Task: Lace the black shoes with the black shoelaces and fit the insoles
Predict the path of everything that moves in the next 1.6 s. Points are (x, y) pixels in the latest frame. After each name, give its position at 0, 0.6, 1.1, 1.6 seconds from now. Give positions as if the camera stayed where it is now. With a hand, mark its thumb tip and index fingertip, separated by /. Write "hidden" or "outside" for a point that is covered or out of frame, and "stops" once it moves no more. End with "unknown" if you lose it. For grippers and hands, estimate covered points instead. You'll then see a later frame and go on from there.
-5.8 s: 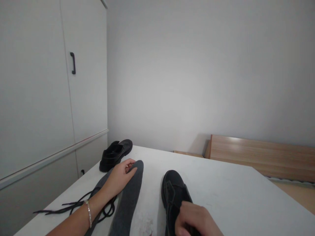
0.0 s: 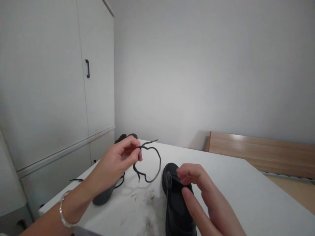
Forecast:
black shoelace: (157, 172) (167, 215) (180, 150) (183, 166)
left hand: (140, 150)/(140, 153) (163, 172)/(162, 175) (115, 134)/(115, 130) (130, 132)/(131, 133)

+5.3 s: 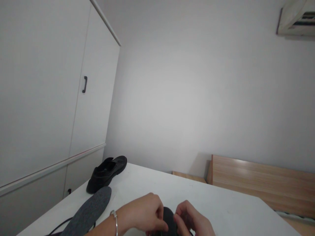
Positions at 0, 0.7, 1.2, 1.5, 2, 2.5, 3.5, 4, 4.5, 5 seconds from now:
black shoe: (168, 226) (162, 230) outside outside outside outside outside stops
black shoelace: (176, 229) (169, 219) (177, 207) (150, 215) (165, 211) (182, 213) (180, 224) (179, 232) (171, 224) (171, 225)
left hand: (164, 229)/(158, 232) (164, 226)/(165, 225) (177, 201)/(177, 217) (150, 212)/(152, 205) (158, 185)/(159, 187) (171, 234)/(180, 235) (210, 150)/(199, 155) (126, 140)/(131, 141) (135, 181)/(136, 182) (153, 229)/outside

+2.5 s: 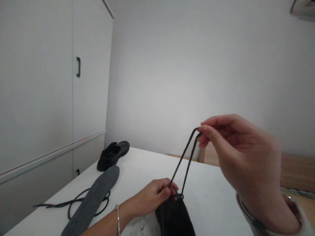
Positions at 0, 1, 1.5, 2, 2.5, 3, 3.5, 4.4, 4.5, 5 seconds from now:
black shoe: (175, 218) (171, 211) (171, 211) (171, 211) (171, 211) (171, 211) (170, 206) (171, 207) (170, 208) (173, 217)
black shoelace: (185, 177) (187, 181) (181, 190) (172, 189) (172, 190) (172, 190) (175, 192) (174, 193) (174, 193) (175, 192)
left hand: (176, 191)/(180, 194) (211, 131)/(201, 136) (134, 125)/(138, 126) (141, 160)/(142, 161) (158, 192)/(161, 197) (159, 190)/(163, 195) (159, 193)/(167, 188) (174, 199)/(170, 198) (164, 197)/(167, 199) (166, 195)/(171, 196)
right hand: (199, 127)/(200, 128) (202, 99)/(205, 100) (254, 151)/(254, 155) (208, 174)/(203, 171) (184, 197)/(183, 203) (185, 196)/(183, 203) (185, 198)/(181, 204) (180, 211)/(175, 198) (185, 212)/(175, 198) (186, 197)/(176, 199)

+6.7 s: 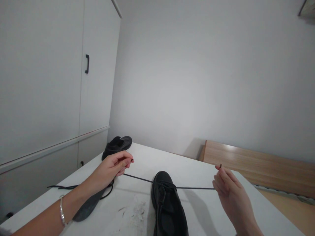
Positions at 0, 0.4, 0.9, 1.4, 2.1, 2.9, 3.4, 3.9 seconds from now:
black shoelace: (166, 186) (167, 185) (168, 186) (169, 186) (172, 184) (177, 181) (177, 182) (171, 177)
left hand: (133, 159)/(132, 163) (142, 171)/(145, 175) (157, 189)/(159, 193) (158, 188)/(161, 194) (161, 190)/(167, 191) (175, 148)/(177, 155) (186, 166)/(185, 165) (172, 155)/(171, 156)
right hand: (220, 168)/(214, 167) (198, 187)/(196, 189) (180, 192)/(179, 200) (181, 193)/(175, 197) (180, 195)/(168, 195) (192, 156)/(191, 157) (179, 161)/(178, 162) (181, 163)/(179, 164)

